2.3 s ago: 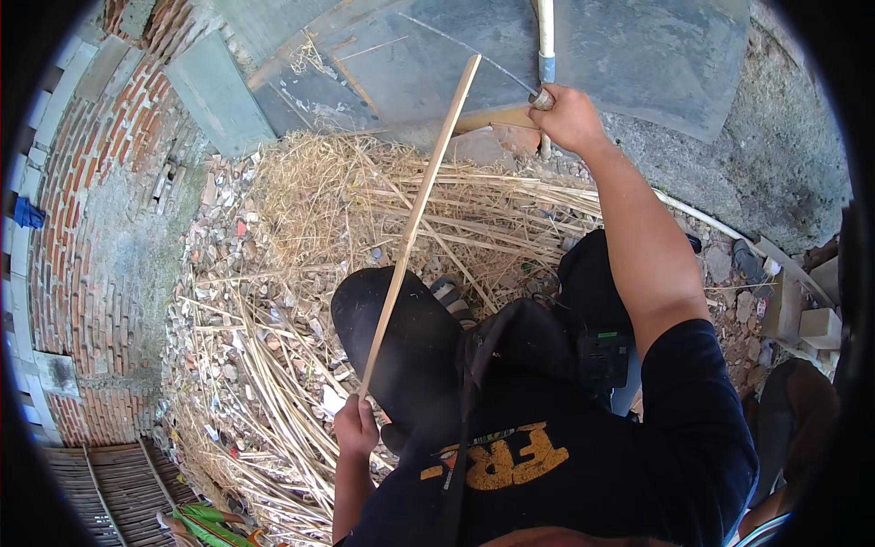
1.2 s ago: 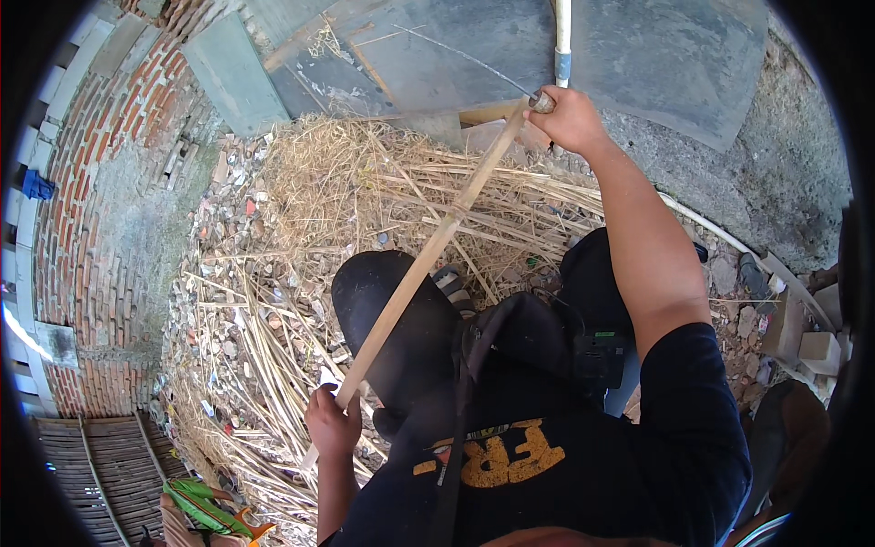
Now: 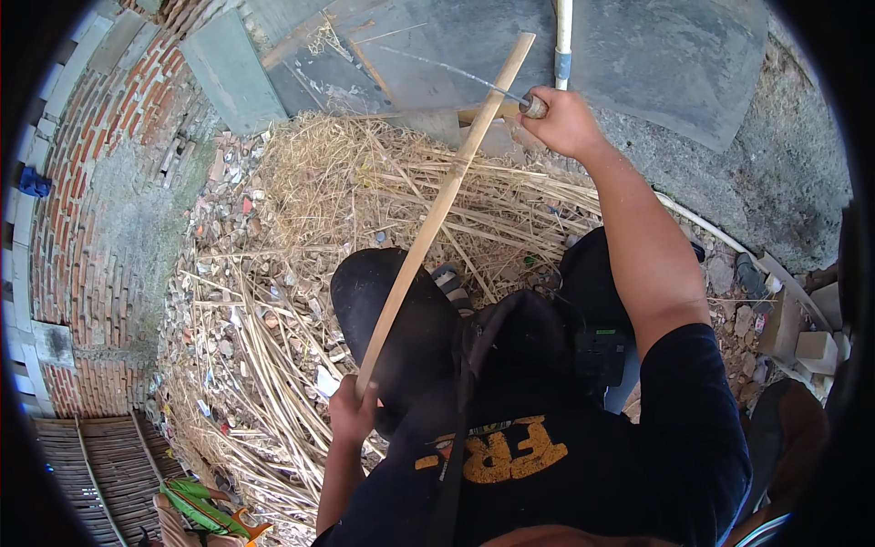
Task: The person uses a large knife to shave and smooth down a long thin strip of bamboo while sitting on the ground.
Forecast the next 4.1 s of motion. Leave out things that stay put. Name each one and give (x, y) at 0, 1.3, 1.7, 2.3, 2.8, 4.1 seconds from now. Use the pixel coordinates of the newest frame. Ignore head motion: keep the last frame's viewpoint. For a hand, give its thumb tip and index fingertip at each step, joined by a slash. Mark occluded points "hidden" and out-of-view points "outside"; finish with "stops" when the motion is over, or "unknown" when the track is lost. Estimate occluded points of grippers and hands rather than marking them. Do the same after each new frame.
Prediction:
long bamboo strip: (437, 215) (430, 208) (426, 208) (421, 200) stops
large machete knife: (462, 72) (430, 147) (428, 144) (440, 91) (415, 113) (400, 179)
left hand: (373, 381)/(365, 388) (375, 368)/(369, 381) (371, 366)/(368, 380) (365, 362)/(370, 379) (360, 359)/(370, 380) (359, 369)/(368, 380)
right hand: (526, 120)/(527, 111) (513, 156)/(508, 144) (508, 158)/(503, 150) (515, 131)/(507, 119) (495, 153)/(494, 139) (497, 172)/(490, 159)

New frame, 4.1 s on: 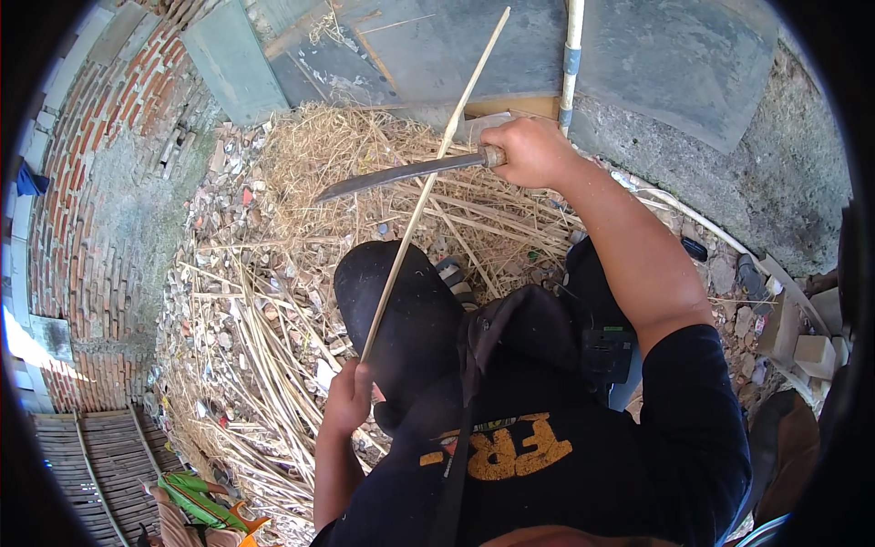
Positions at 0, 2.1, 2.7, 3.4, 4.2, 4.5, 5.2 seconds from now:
large machete knife: (407, 171) (404, 179) (406, 140) (400, 165) (398, 185) (398, 190) (405, 170)

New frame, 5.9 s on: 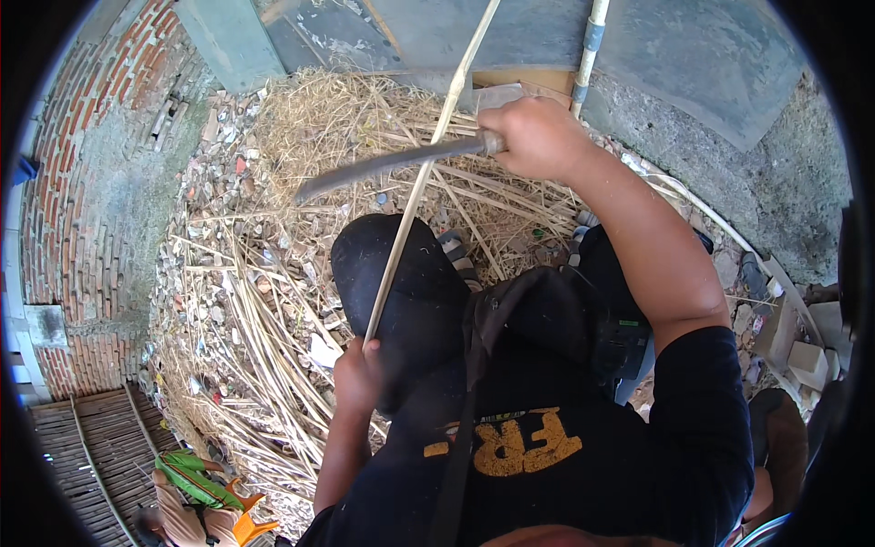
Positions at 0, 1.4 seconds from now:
large machete knife: (399, 159) (394, 223)
right hand: (510, 146)/(502, 131) (491, 167)/(480, 160)

